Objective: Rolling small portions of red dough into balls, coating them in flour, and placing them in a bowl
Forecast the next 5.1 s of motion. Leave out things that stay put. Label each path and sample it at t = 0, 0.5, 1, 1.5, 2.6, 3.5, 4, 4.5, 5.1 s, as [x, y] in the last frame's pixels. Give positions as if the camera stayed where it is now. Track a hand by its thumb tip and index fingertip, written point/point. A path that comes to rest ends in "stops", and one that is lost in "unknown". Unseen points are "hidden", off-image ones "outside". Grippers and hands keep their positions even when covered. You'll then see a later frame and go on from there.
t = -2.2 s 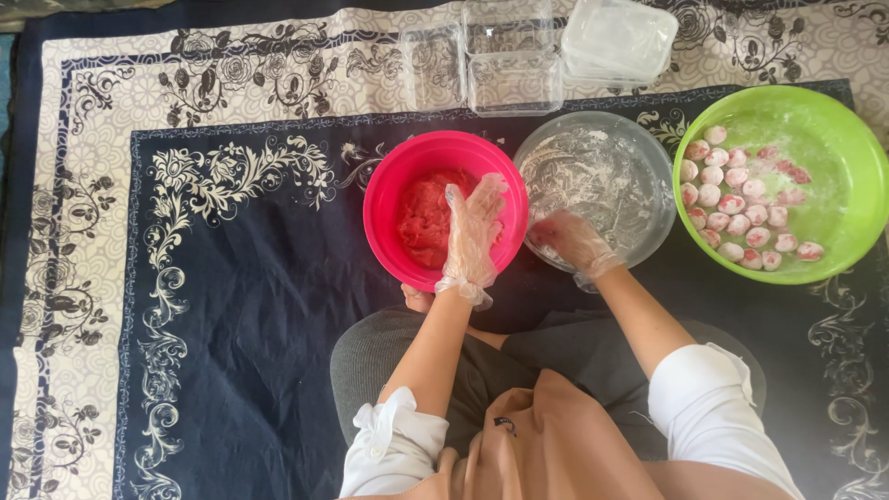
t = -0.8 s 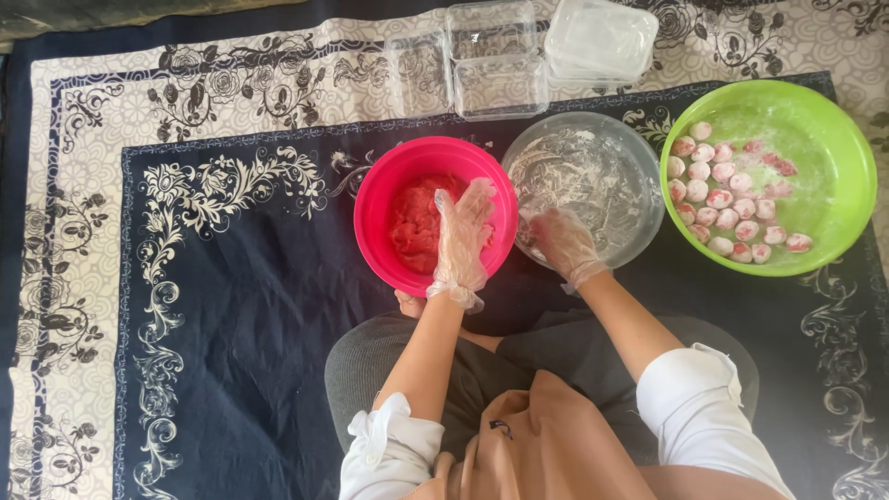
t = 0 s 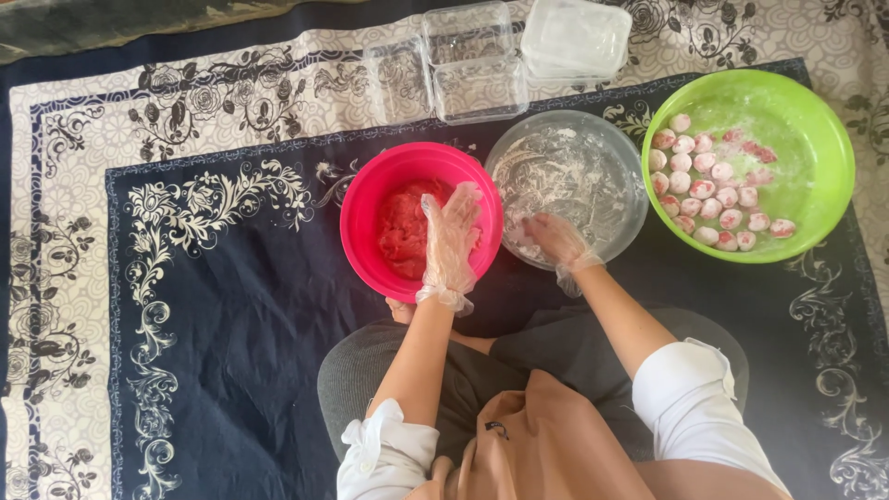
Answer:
flour-coated dough ball: [528, 229] [573, 174] [784, 177] hidden [782, 208] stops
left hand: [421, 196]/[460, 184] [423, 194]/[461, 184] [432, 195]/[464, 187] [432, 192]/[473, 183] [423, 182]/[445, 171] [431, 235]/[414, 211] [440, 236]/[405, 205] [440, 242]/[396, 204] [430, 259]/[398, 205]
right hand: [522, 222]/[521, 225] [582, 187]/[574, 185] [776, 202]/[779, 182] [770, 218]/[777, 203] [729, 144]/[714, 147] [437, 259]/[440, 242] [453, 228]/[446, 231] [446, 216]/[453, 216] [449, 211]/[456, 219]

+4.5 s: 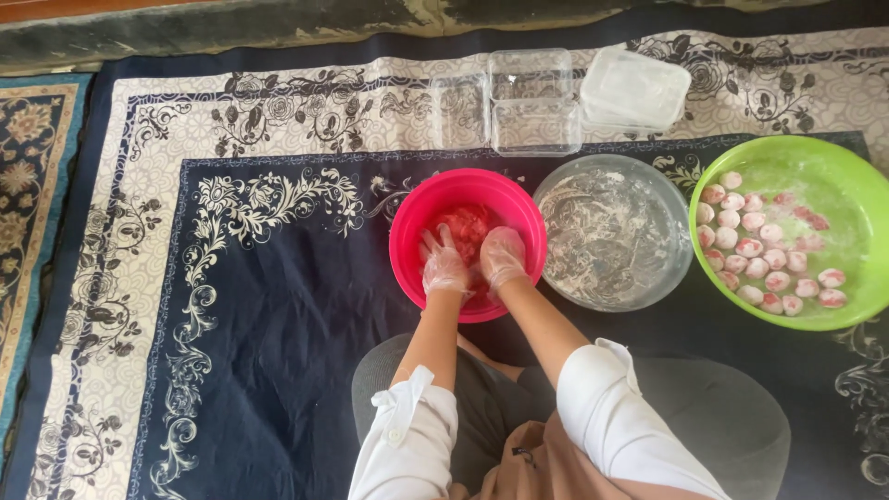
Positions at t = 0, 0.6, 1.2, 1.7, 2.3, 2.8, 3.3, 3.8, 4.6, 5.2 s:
left hand: [480, 267]/[442, 226] [468, 282]/[445, 227] [482, 279]/[445, 232] [489, 295]/[458, 232] [474, 277]/[455, 232] [477, 280]/[457, 231] [473, 267]/[457, 232] [464, 274]/[458, 231] [480, 278]/[473, 235] [478, 267]/[476, 235]
right hand: [488, 243]/[494, 244] [489, 239]/[494, 247] [490, 242]/[491, 251] [488, 262]/[487, 263] [488, 258]/[488, 265] [476, 267]/[474, 270] [488, 271]/[488, 276] [498, 271]/[492, 273] [482, 273]/[480, 273] [490, 267]/[488, 268]

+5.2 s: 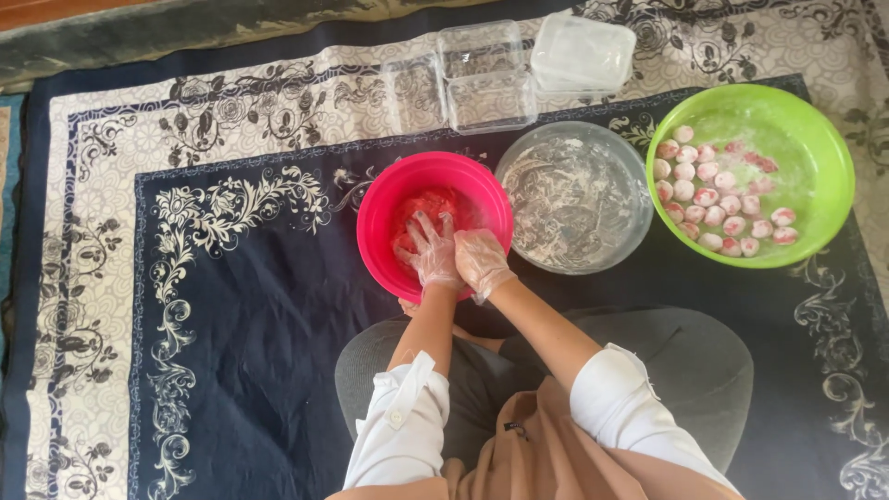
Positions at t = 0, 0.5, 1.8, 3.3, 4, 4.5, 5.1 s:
small red dough portion: hidden hidden hidden [470, 232] [469, 206] [474, 236] [485, 241]
left hand: [451, 244]/[445, 213] [452, 247]/[441, 215] [459, 238]/[456, 211] [477, 250]/[457, 217] [453, 207]/[461, 203] [478, 219]/[480, 214] [477, 218]/[490, 236]
right hand: [464, 244]/[463, 245] [458, 238]/[451, 210] [463, 235]/[465, 240] [468, 220]/[463, 211] [479, 206]/[470, 191] [474, 237]/[465, 232] [508, 230]/[492, 211]

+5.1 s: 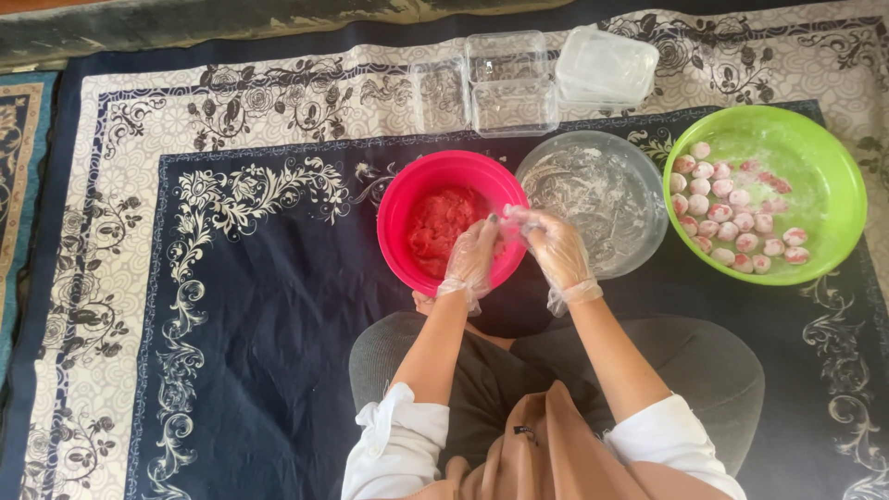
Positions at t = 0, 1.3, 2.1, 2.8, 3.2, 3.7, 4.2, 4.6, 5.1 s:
small red dough portion: [501, 239] hidden [533, 236] [545, 242] [553, 244] [545, 244] [539, 243] [549, 242] [546, 248]
left hand: [495, 216]/[505, 235] [470, 225]/[506, 213] [524, 216]/[532, 214] [540, 246]/[541, 246] [539, 245]/[539, 243] [540, 250]/[540, 245] [545, 246]/[543, 246] [540, 244]/[537, 251] [537, 253]/[533, 252]
right hand: [525, 229]/[511, 210] [465, 249]/[471, 199] [521, 243]/[523, 229] [548, 251]/[545, 235] [555, 254]/[551, 230] [561, 252]/[552, 238] [556, 244]/[548, 239] [551, 252]/[544, 234] [553, 261]/[546, 243]

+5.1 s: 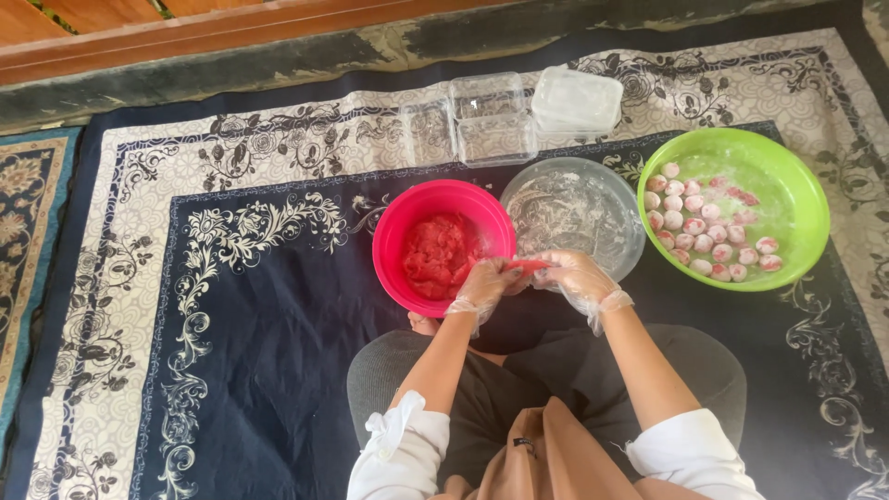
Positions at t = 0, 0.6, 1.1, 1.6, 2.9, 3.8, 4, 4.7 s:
left hand: [521, 269]/[519, 269] [529, 272]/[526, 268] [522, 261]/[518, 259] [517, 252]/[517, 251] [512, 255]/[514, 266] [509, 255]/[511, 255] [498, 252]/[501, 251] [508, 259]/[508, 254]
right hand: [536, 275]/[529, 259] [527, 269]/[524, 260] [529, 265]/[524, 247] [552, 236]/[549, 227] [539, 261]/[533, 259] [543, 260]/[538, 253] [546, 258]/[540, 251] [549, 252]/[546, 243]

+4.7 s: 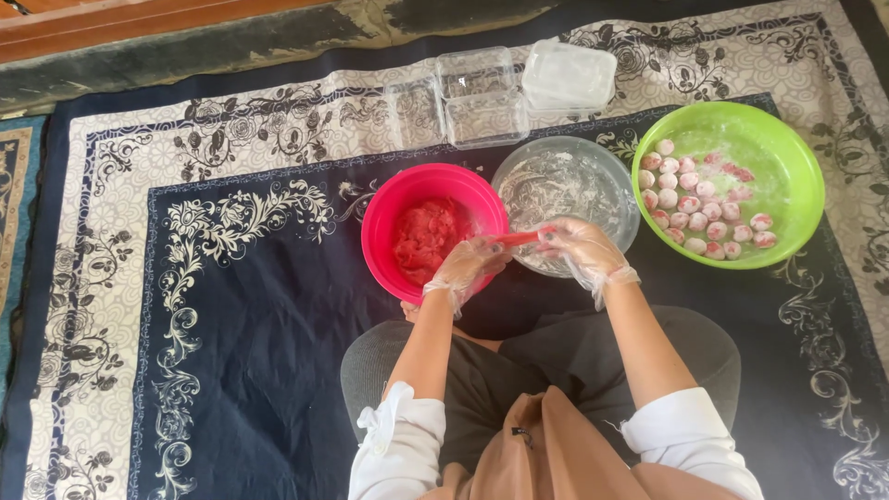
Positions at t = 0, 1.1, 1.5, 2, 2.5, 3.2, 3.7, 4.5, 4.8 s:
small red dough portion: [518, 239] [502, 228] [518, 241] [515, 251] [512, 251] [508, 252] [501, 242] [508, 242] [511, 254]
left hand: [502, 246]/[502, 240] [520, 243]/[518, 235] [525, 241]/[522, 237] [519, 260]/[526, 253] [512, 251]/[513, 247] [514, 260]/[517, 253] [508, 246]/[506, 245] [504, 243]/[506, 243] [506, 255]/[509, 254]
right hand: [544, 237]/[540, 228] [512, 255]/[502, 226] [511, 248]/[505, 220] [524, 255]/[520, 245] [517, 249]/[517, 246] [521, 255]/[513, 248] [509, 246]/[511, 240] [567, 299]/[561, 285] [549, 298]/[545, 284]

